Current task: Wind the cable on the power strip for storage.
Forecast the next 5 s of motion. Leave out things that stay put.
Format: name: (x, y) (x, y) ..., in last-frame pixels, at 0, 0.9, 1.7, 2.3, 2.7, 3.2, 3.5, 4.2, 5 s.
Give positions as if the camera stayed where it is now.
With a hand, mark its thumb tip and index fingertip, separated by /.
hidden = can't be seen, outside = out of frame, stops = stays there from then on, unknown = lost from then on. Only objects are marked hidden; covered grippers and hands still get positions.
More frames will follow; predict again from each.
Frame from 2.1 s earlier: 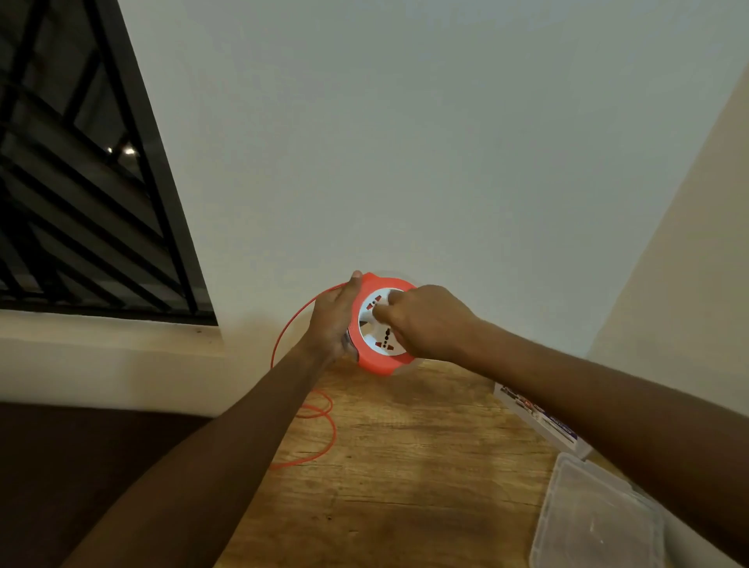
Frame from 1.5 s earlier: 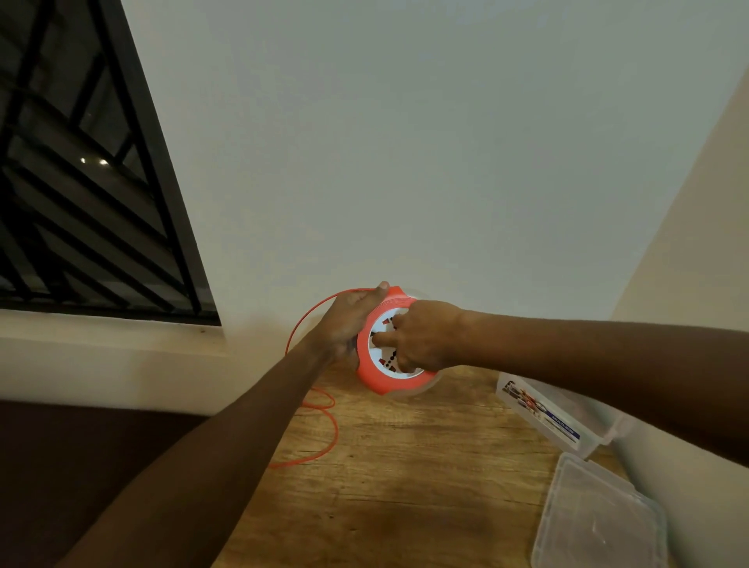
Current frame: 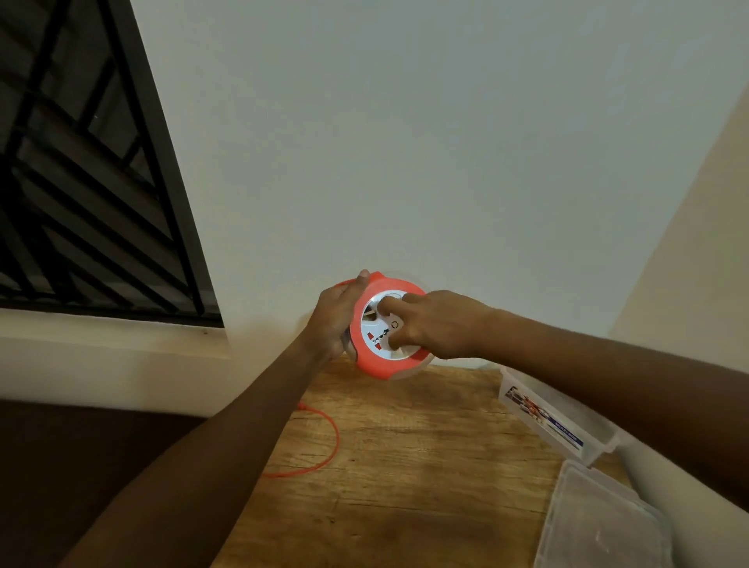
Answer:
red and white power strip reel with cable: (390, 326) (392, 313) (392, 353) (390, 329) (389, 330) (389, 350) (388, 358) (394, 317) (397, 329)
left hand: (362, 275)/(374, 285) (354, 270)/(370, 275) (379, 294)/(391, 312) (362, 278)/(374, 290) (355, 283)/(369, 295) (372, 291)/(383, 309) (379, 300)/(386, 317) (362, 271)/(376, 281) (375, 275)/(385, 289)
right hand: (423, 342)/(388, 337) (381, 313)/(388, 278) (412, 366)/(391, 371) (385, 350)/(369, 303) (384, 352)/(383, 302) (428, 354)/(402, 359) (422, 366)/(404, 372) (392, 337)/(373, 290) (434, 340)/(384, 341)

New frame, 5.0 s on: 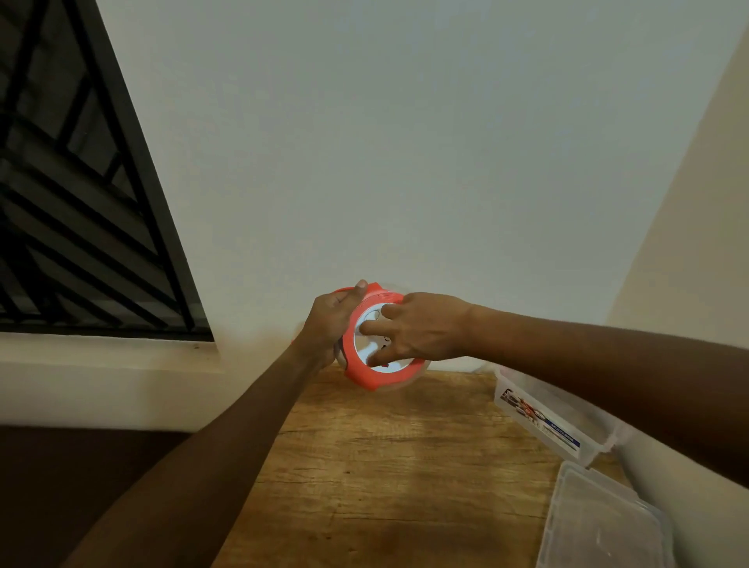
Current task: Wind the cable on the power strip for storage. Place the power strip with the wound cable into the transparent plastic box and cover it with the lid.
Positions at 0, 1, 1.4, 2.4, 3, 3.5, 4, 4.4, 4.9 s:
red and white power strip reel with cable: (384, 337) (385, 339) (387, 340) (390, 328) (379, 343) (339, 390) (319, 404) (332, 414) (330, 422)
left hand: (360, 284)/(371, 297) (363, 283)/(375, 296) (365, 282)/(377, 296) (359, 279)/(371, 286) (353, 291)/(364, 301) (324, 354)/(332, 363) (302, 377)/(305, 373) (319, 402)/(317, 391) (309, 409)/(309, 398)
right hand: (421, 347)/(371, 351) (401, 345)/(360, 327) (408, 357)/(356, 331) (367, 334)/(384, 297) (393, 371)/(353, 340) (358, 417)/(320, 382) (328, 412)/(348, 381) (341, 415)/(363, 404) (355, 431)/(357, 419)

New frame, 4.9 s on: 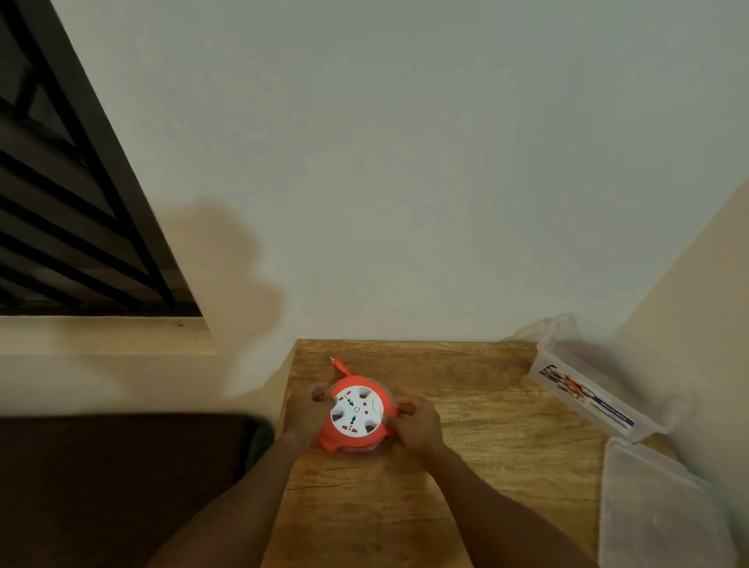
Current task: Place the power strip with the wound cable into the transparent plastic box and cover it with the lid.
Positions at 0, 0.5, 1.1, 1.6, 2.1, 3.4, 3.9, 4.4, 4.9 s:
red and white power strip reel with cable: (357, 412) (350, 408) (350, 408) (350, 408) (350, 408) (350, 408) (357, 412) (353, 420) (336, 438)
transparent plastic box with label: (605, 383) (605, 383) (640, 373) (577, 365) (501, 382) (474, 381) stops
transparent plastic lid: (661, 512) (661, 512) (730, 526) (654, 512) (502, 497) (500, 516) (492, 508) stops
left hand: (332, 399)/(328, 386) (496, 352)/(499, 329) (553, 375)/(560, 363) (522, 365)/(514, 368) (460, 387)/(456, 388) (450, 409)/(440, 390) (377, 356)/(370, 348) (361, 373)/(347, 374) (341, 387)/(326, 402)
right hand: (390, 424)/(390, 410) (548, 456)/(562, 434) (598, 473)/(600, 472) (535, 489)/(543, 487) (490, 550)/(480, 539) outside/(494, 563) (391, 469)/(383, 419) (355, 433)/(385, 399) (341, 456)/(368, 420)

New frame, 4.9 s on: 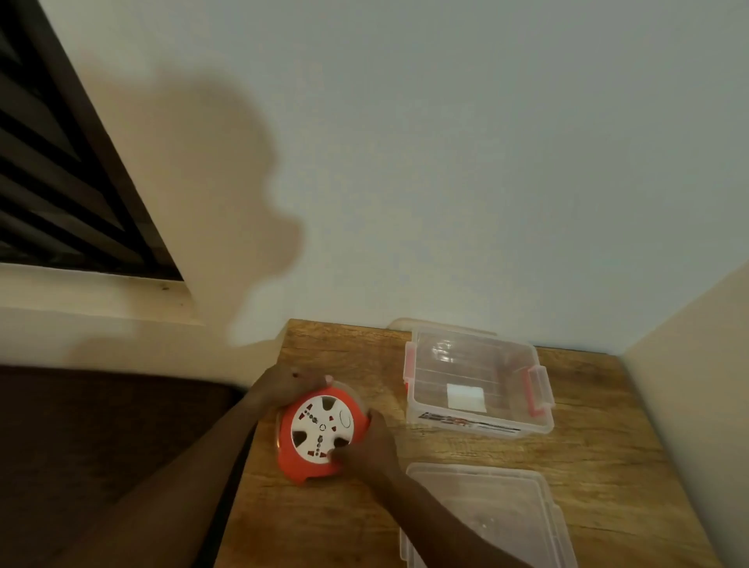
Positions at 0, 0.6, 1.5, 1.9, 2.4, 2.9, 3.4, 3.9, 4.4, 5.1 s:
red and white power strip reel with cable: (322, 430) (426, 378) (480, 388) (490, 402) (489, 407) (507, 415) stops
transparent plastic lid: (488, 521) (488, 521) (488, 521) (488, 521) (488, 521) (488, 521) (486, 539) (510, 536) (537, 491) (531, 359)
left hand: (331, 379)/(314, 391) (429, 322)/(402, 331) (477, 348)/(452, 355) (478, 392)/(450, 360) (472, 395)/(448, 372) (387, 424)/(391, 450) (405, 486)/(408, 505) (417, 478)/(432, 480) (427, 440)/(438, 438) (438, 320)/(439, 315)
right hand: (324, 456)/(358, 416) (458, 397)/(476, 368) (503, 393)/(506, 364) (515, 407)/(517, 380) (511, 409)/(516, 379) (589, 443)/(587, 447) (566, 518)/(559, 526) (607, 531)/(604, 532) (640, 489)/(630, 484) (622, 365)/(612, 360)

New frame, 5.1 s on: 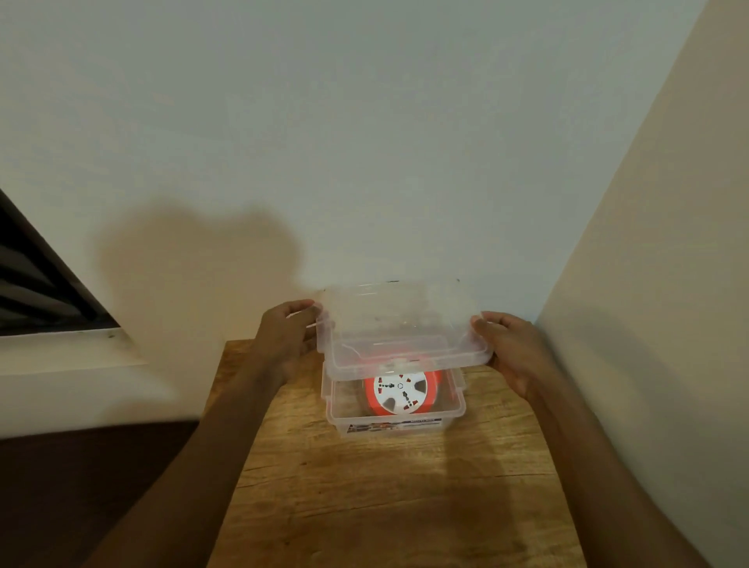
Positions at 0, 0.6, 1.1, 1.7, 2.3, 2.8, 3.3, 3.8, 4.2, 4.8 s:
transparent plastic lid: (403, 328) (394, 353) (393, 369) (393, 369) (395, 379) (397, 379) (392, 380) stops
left hand: (317, 309)/(320, 305) (329, 359)/(340, 344) (328, 369)/(333, 361) (310, 364)/(327, 380) (322, 384)/(332, 380) (329, 375)/(336, 378) (329, 377)/(345, 384) (326, 374)/(347, 384) (328, 373)/(346, 386) (328, 376)/(338, 387)
right hand: (474, 318)/(474, 317) (460, 349)/(463, 349) (457, 370)/(462, 368) (349, 348)/(358, 320) (325, 386)/(331, 348) (465, 353)/(468, 363) (456, 363)/(451, 378) (452, 361)/(437, 375) (444, 365)/(446, 362) (448, 358)/(447, 349)

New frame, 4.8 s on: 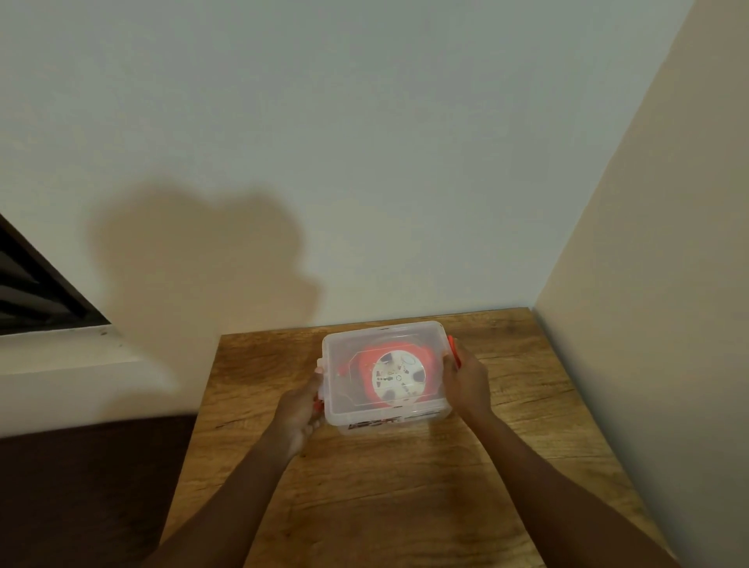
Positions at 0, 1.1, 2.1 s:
red and white power strip reel with cable: (397, 375) (435, 357) (534, 306)
transparent plastic box with label: (389, 378) (427, 363) (507, 319)
transparent plastic lid: (387, 371) (427, 352) (507, 310)
left hand: (324, 372)/(334, 383) (364, 351)/(378, 358) (453, 323)/(458, 319)
right hand: (448, 351)/(446, 340) (484, 355)/(481, 345) (561, 310)/(554, 300)

